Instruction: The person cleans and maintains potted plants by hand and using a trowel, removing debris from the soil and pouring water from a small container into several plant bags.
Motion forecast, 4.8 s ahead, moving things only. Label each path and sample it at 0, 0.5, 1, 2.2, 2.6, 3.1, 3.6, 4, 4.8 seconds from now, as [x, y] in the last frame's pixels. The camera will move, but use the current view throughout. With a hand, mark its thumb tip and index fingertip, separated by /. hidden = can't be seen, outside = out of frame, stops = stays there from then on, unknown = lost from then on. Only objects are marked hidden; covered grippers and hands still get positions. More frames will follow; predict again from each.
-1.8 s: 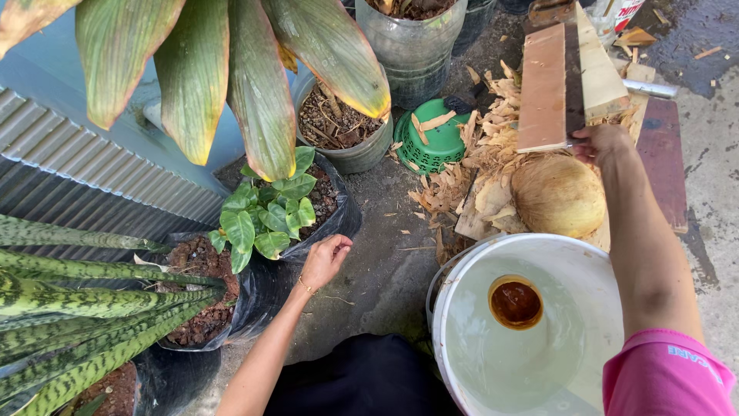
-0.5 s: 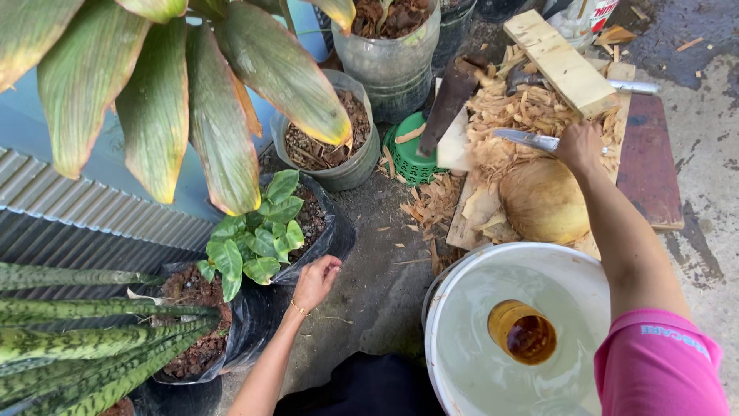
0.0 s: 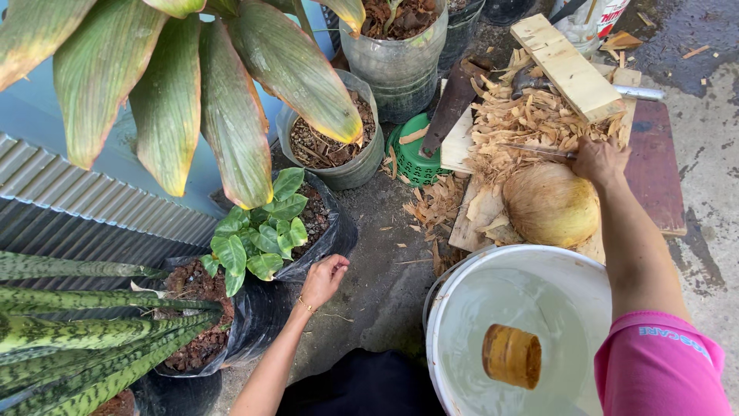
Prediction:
left hand: [345, 268]/[345, 262] [341, 270]/[343, 264] [334, 268]/[336, 263] outside outside [601, 387]/[599, 379] [674, 135]/[670, 132] [696, 60]/[692, 63] [678, 34]/[664, 34]
right hand: [567, 155]/[577, 146] [553, 145]/[572, 126] [461, 208]/[468, 207] outside outside outside outside outside outside

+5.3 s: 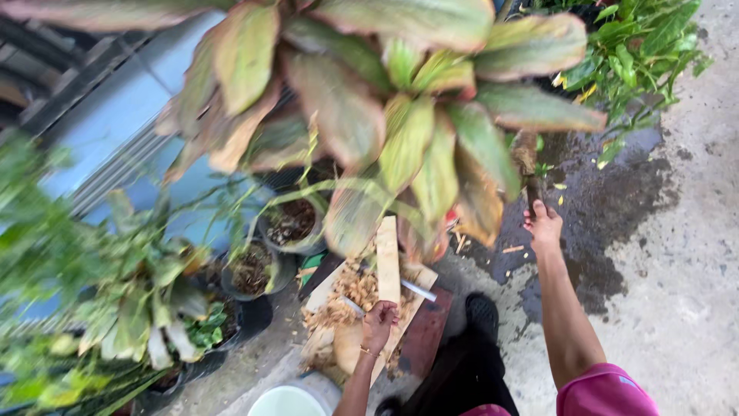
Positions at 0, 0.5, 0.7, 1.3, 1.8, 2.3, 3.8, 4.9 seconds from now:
yellow plastic cup: outside outside outside outside outside outside outside [173, 370]
rusty trowel with wooden handle: [528, 171] [464, 345] [440, 374] outside outside [272, 366] [255, 293] [255, 293]
left hand: [394, 306]/[398, 303] [342, 376]/[347, 373] [326, 413]/[331, 409] outside outside outside [258, 320]/[257, 308] [206, 343]/[200, 331]
right hand: [534, 196]/[530, 201] [470, 367]/[469, 376] [457, 400]/[447, 402] outside outside [278, 381]/[281, 384] [370, 366]/[367, 348] [225, 333]/[236, 317]

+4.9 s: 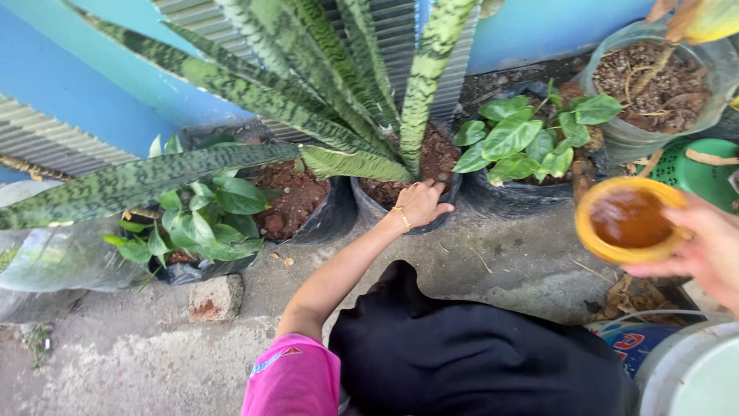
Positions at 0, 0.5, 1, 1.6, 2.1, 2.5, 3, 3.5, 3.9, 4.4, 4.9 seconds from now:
yellow plastic cup: [633, 220] [476, 133] [437, 105] [450, 124] [440, 132] [418, 99] [448, 83] [478, 85] [490, 108] [551, 93] outside
left hand: [453, 209]/[442, 185] [460, 179]/[452, 169] [387, 179]/[385, 179] [406, 186]/[388, 172] [404, 201]/[388, 170] [392, 172]/[392, 169] [397, 177]/[393, 170] [402, 193]/[393, 179] [411, 204]/[396, 176] [414, 201]/[406, 182] [544, 205]/[553, 195]
right hand: [652, 203]/[638, 186] [515, 113]/[523, 111] [469, 95]/[486, 83] [483, 105]/[504, 93] [470, 110]/[487, 103] [451, 97]/[457, 73] [469, 96]/[483, 65] [480, 101]/[501, 61] [475, 134]/[489, 96] [485, 140]/[508, 88] outside

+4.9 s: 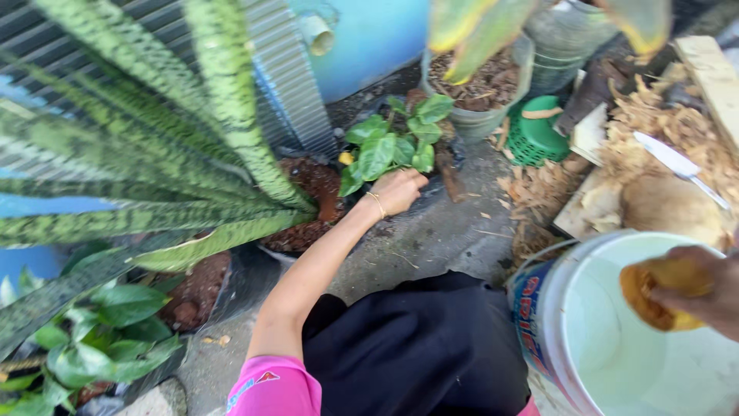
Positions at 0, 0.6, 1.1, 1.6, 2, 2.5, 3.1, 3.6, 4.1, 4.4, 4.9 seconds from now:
yellow plastic cup: [666, 294] [584, 296] [663, 230] [470, 124] [462, 104] [407, 101] [436, 88] [417, 104] [440, 91] [424, 91] [460, 68]
left hand: [417, 194]/[422, 182] [433, 167]/[434, 158] [396, 132]/[398, 123] [419, 167]/[418, 131] [374, 119]/[373, 112] [393, 148]/[372, 131] [367, 116]/[345, 108] [391, 151]/[387, 135] [388, 131]/[387, 128] [407, 126]/[395, 118] [425, 104]/[416, 93]
right hand: [644, 277]/[670, 248] [591, 290]/[591, 273] [697, 217]/[691, 202] [477, 111]/[490, 97] [466, 94]/[482, 82] [404, 95]/[424, 76] [429, 84]/[444, 55] [415, 105]/[430, 73] [439, 85]/[462, 63] [419, 94]/[436, 59] [486, 57]/[504, 38]

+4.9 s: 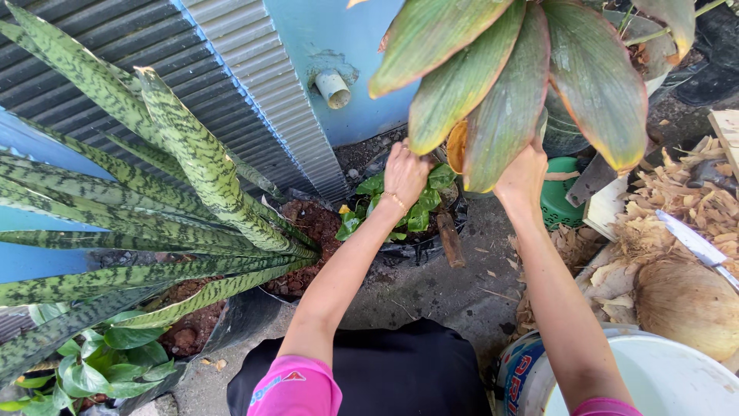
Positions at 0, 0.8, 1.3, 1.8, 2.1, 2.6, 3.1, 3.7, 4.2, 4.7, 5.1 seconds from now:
yellow plastic cup: [460, 147] [456, 155] [449, 155] [429, 162] [393, 157] [394, 155] [370, 177] [404, 177] [386, 173] [397, 143] [392, 140]
left hand: [428, 168]/[420, 156] [440, 181]/[443, 172] [429, 170]/[431, 166] [392, 195]/[381, 184] [388, 191]/[378, 180] [369, 181]/[351, 180] [371, 211]/[368, 208] [392, 224]/[384, 211] [389, 202]/[387, 201] [404, 198]/[407, 184] [492, 305]/[542, 289]
right hand: [486, 141]/[506, 122] [460, 153]/[485, 137] [458, 152]/[478, 134] [424, 167]/[448, 134] [390, 167]/[411, 133] [388, 167]/[407, 130] [367, 194]/[378, 156] [400, 196]/[415, 158] [380, 203]/[388, 163] [405, 163]/[394, 134] [394, 165]/[388, 133]

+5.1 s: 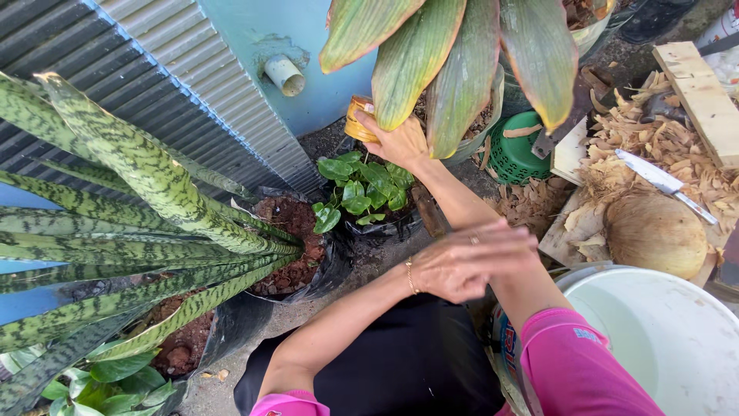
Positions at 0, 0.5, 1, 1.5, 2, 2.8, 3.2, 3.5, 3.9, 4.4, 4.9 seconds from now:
yellow plastic cup: [364, 120] [414, 139] [608, 344] [574, 346] [668, 302] [395, 140] [406, 122] [392, 130] [406, 149] [414, 152] [313, 171]
left hand: [484, 269]/[529, 245] [450, 228]/[461, 207] [396, 202]/[398, 169] [416, 191]/[417, 181] [365, 184]/[360, 165] [390, 160]/[386, 151] [358, 146]/[352, 164] [379, 153]/[363, 155] [370, 181]/[360, 170] [375, 198]/[373, 186] [339, 245]/[315, 206]
right hand: [370, 145]/[358, 113] [412, 149]/[421, 116] [606, 332]/[601, 307] [581, 339]/[585, 320] [671, 338]/[639, 293] [399, 131]/[415, 112] [406, 109]/[430, 87] [396, 123]/[414, 97] [408, 141]/[425, 123] [421, 146]/[434, 128] [309, 169]/[322, 141]

